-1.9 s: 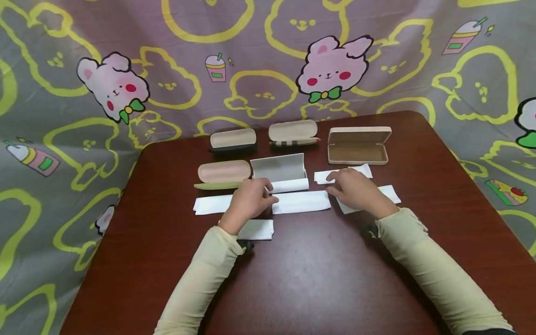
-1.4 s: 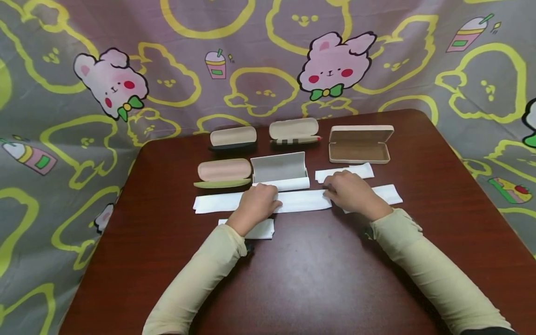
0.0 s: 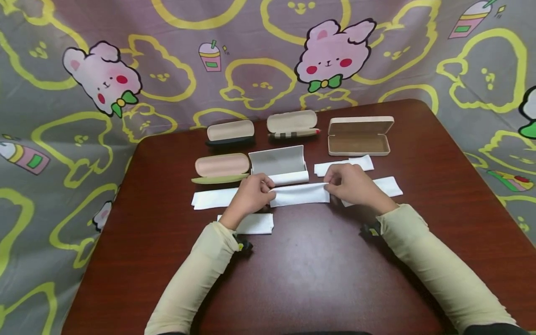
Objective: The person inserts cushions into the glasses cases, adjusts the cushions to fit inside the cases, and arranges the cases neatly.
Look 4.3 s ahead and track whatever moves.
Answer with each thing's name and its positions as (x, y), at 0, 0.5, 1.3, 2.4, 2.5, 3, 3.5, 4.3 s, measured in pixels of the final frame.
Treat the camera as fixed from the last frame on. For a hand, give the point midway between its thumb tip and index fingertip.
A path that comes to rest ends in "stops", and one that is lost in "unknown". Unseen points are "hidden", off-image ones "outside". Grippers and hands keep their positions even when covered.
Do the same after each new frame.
folded white cloth: (300, 194) (293, 186) (278, 169) stops
left hand: (273, 191) (266, 183) (255, 164) (254, 164) (253, 165) (254, 166) (252, 165) (256, 171)
right hand: (327, 186) (321, 178) (305, 158) (302, 157) (302, 158) (300, 158) (300, 158) (300, 165)

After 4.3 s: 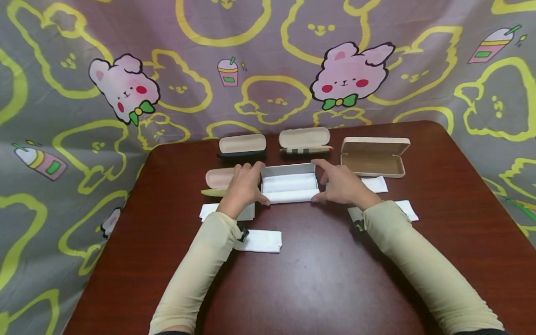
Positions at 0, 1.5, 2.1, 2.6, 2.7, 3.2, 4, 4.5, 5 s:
white rectangular glasses case: (290, 183) (286, 194) stops
folded white cloth: (373, 185) (373, 185) (373, 185) (361, 186) (361, 187) (363, 186) (377, 163) stops
left hand: (267, 185) (305, 188) (332, 185) (335, 189) (334, 189) (335, 186) (347, 161) stops
right hand: (312, 181) (334, 188) (379, 178) (386, 190) (386, 191) (389, 187) (403, 165) stops

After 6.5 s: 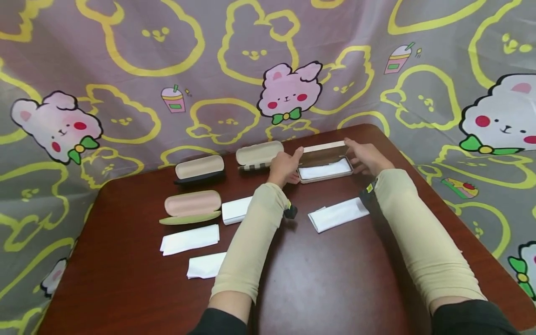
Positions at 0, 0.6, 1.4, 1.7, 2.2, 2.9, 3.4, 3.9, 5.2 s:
folded white cloth: (338, 214) (338, 214) (338, 214) (338, 214) (338, 214) (339, 213) (341, 211) (337, 199) (275, 158)
left hand: (299, 156) (303, 160) (301, 173) (304, 173) (320, 207) (317, 219) (313, 214) (315, 203) (253, 159)
right hand: (347, 146) (349, 148) (352, 161) (360, 166) (361, 190) (358, 203) (362, 202) (358, 189) (295, 152)

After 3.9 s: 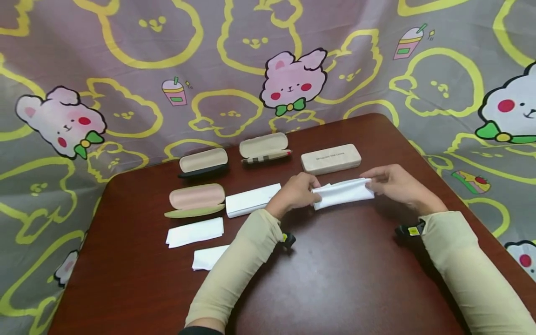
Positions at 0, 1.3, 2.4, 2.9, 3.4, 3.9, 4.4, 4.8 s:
folded white cloth: (343, 193) (278, 151) (265, 148) (266, 158) stops
left hand: (319, 196) (256, 152) (243, 148) (245, 161) (246, 164) (247, 160) (246, 156) (246, 155)
right hand: (364, 182) (299, 145) (282, 141) (287, 154) (287, 153) (282, 149) stops

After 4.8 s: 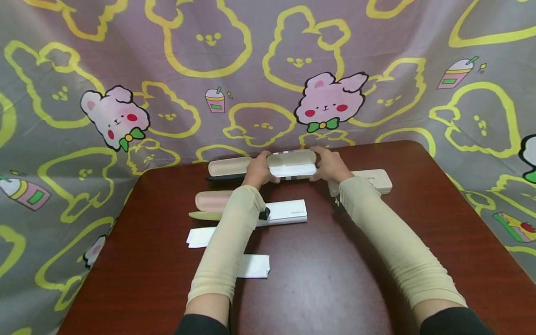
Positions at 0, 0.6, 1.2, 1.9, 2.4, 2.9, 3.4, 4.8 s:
folded white cloth: (251, 266) (251, 266) (251, 266) (251, 266) (251, 266) (251, 266) (251, 266) (233, 251)
left hand: (274, 166) (275, 168) (274, 176) (270, 176) (258, 194) (236, 222) (221, 248) (212, 251)
right hand: (311, 164) (312, 166) (315, 176) (315, 171) (304, 189) (289, 217) (276, 243) (259, 246)

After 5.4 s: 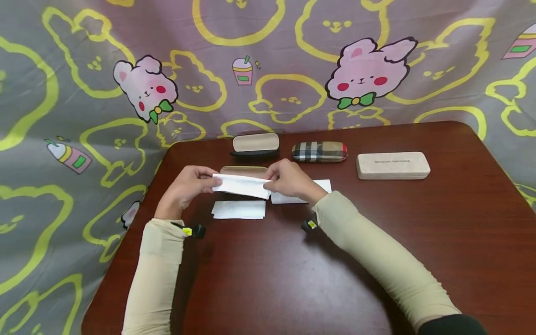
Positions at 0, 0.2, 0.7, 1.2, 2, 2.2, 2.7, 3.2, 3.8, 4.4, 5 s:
olive green glasses case: (244, 171) (244, 171) (244, 171) (244, 171) (230, 184) (227, 186) (223, 186) (223, 186) (228, 177) (226, 180) (225, 185)
left hand: (220, 181) (217, 175) (221, 178) (223, 171) (221, 182) (223, 185) (224, 188) (223, 192) (219, 183) stops
right hand: (264, 185) (260, 178) (260, 179) (262, 171) (263, 183) (264, 186) (259, 177) (259, 182) (256, 174) (256, 175) (259, 186)

